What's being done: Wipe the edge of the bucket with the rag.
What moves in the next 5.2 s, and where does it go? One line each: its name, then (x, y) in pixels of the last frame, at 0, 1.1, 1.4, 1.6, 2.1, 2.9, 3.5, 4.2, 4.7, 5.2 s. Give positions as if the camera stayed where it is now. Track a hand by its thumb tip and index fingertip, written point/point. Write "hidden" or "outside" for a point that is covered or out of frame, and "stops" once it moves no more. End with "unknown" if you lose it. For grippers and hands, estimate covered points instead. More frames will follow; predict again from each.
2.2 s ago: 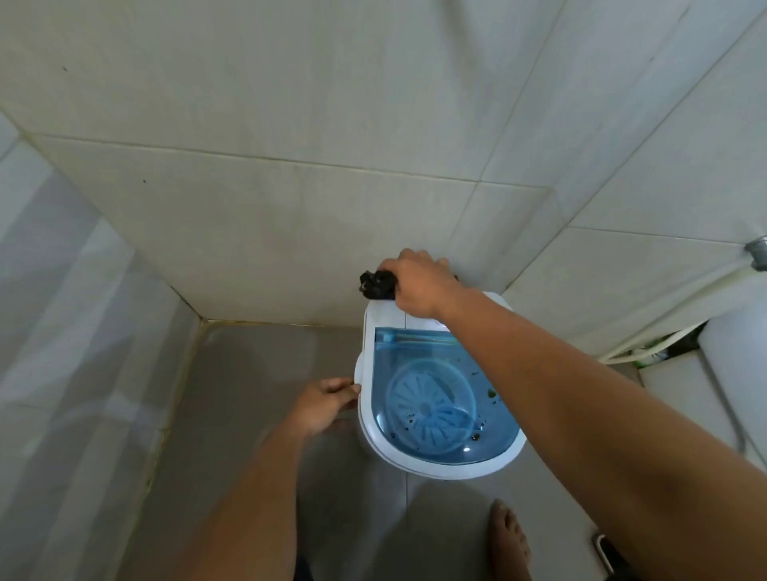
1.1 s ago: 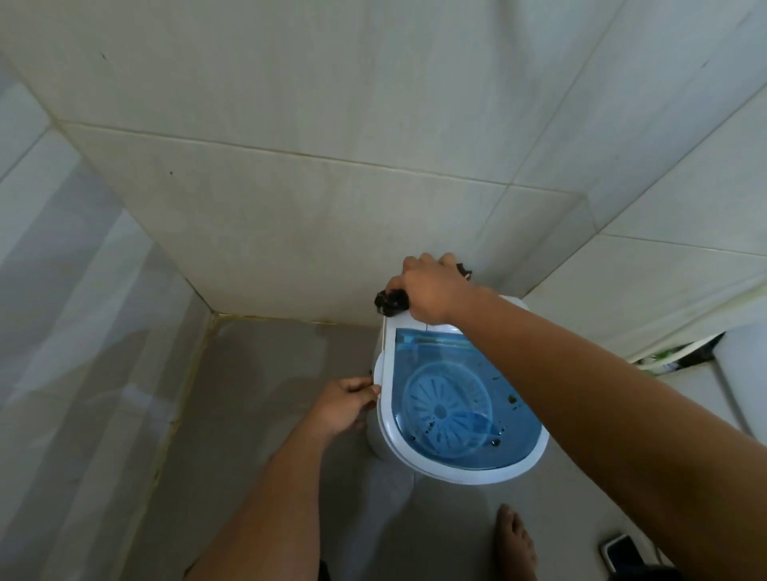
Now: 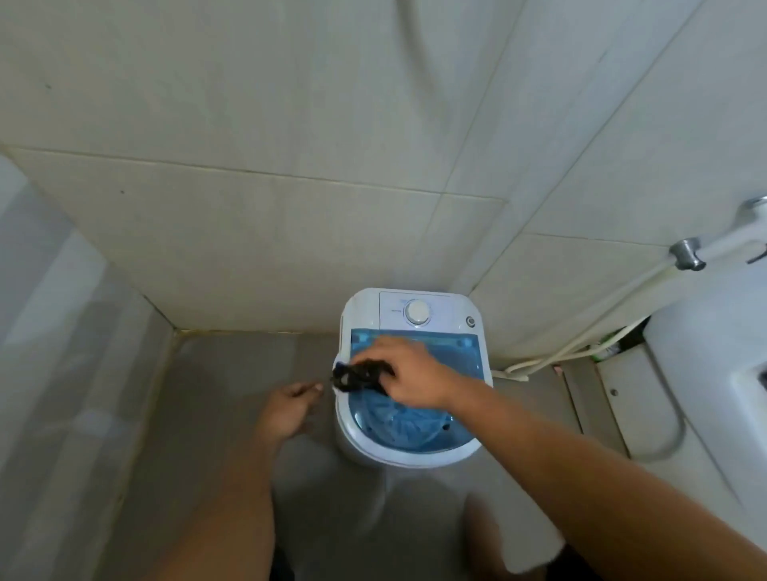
dark plaid rag: (366, 376) (373, 431) (400, 402) (376, 437) (445, 340) (433, 448) (409, 458) (496, 416) (398, 429) (377, 452)
left hand: (322, 388)/(324, 390) (337, 385)/(343, 387) stops
right hand: (383, 377)/(351, 365) (391, 443)/(365, 412) (424, 403)/(393, 383) (395, 451)/(367, 424) (459, 357)/(447, 328) (454, 458)/(427, 433) (432, 475)/(409, 438) (514, 434)/(497, 401) (415, 442)/(388, 411) (394, 476)/(377, 435)

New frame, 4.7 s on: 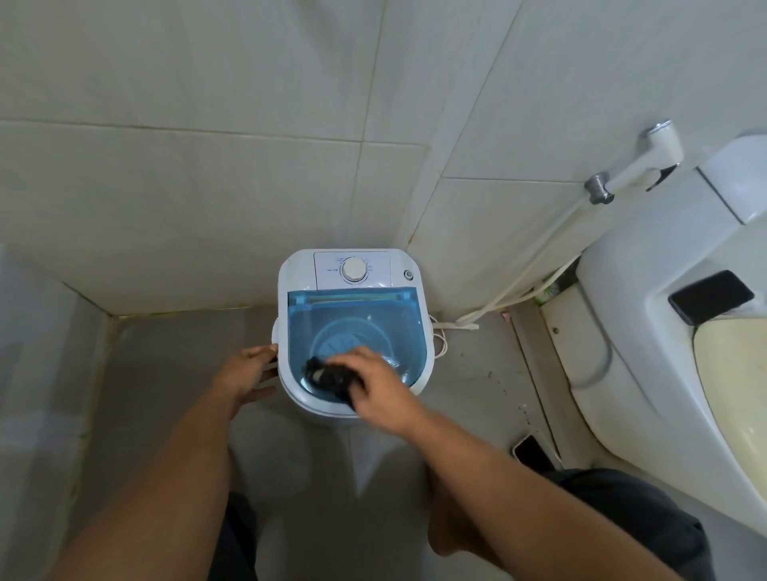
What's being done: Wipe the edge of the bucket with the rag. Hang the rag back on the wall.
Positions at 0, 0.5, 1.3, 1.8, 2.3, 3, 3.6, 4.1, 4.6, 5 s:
dark plaid rag: (337, 379) (318, 403) (282, 418) (331, 368) (238, 315) (218, 290) (217, 299) (266, 269) (286, 381) (373, 392)
left hand: (276, 348)/(281, 350) (277, 348)/(284, 351) (254, 331)/(279, 352) (204, 319)/(246, 335) (204, 341)/(240, 349) (229, 335)/(260, 345) (263, 363)/(273, 348) (264, 356)/(276, 347) (179, 387)/(200, 373) (350, 338)/(339, 307)
right hand: (354, 388)/(326, 364) (336, 422)/(317, 387) (296, 441)/(277, 406) (342, 388)/(329, 350) (262, 330)/(240, 302) (241, 290)/(213, 280) (229, 293)/(209, 281) (286, 280)/(265, 261) (281, 372)/(273, 349) (369, 353)/(358, 321)

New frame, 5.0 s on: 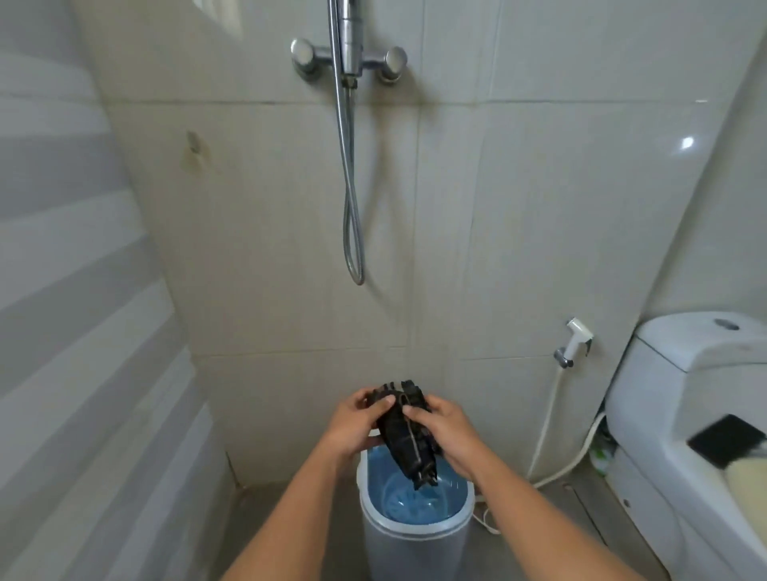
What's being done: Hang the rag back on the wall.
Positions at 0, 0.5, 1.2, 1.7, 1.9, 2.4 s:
dark plaid rag: (406, 431) (419, 341) (381, 301) (360, 310) (308, 291) (196, 203)
left hand: (395, 402)/(392, 399) (385, 327)/(389, 297) (344, 299)/(347, 255) (323, 295)/(333, 288) (292, 254)/(300, 263) (168, 150)/(168, 133)
right hand: (403, 411)/(399, 403) (426, 297)/(417, 302) (396, 237)/(389, 236) (405, 215)/(397, 201) (340, 243)/(331, 218) (206, 156)/(207, 165)

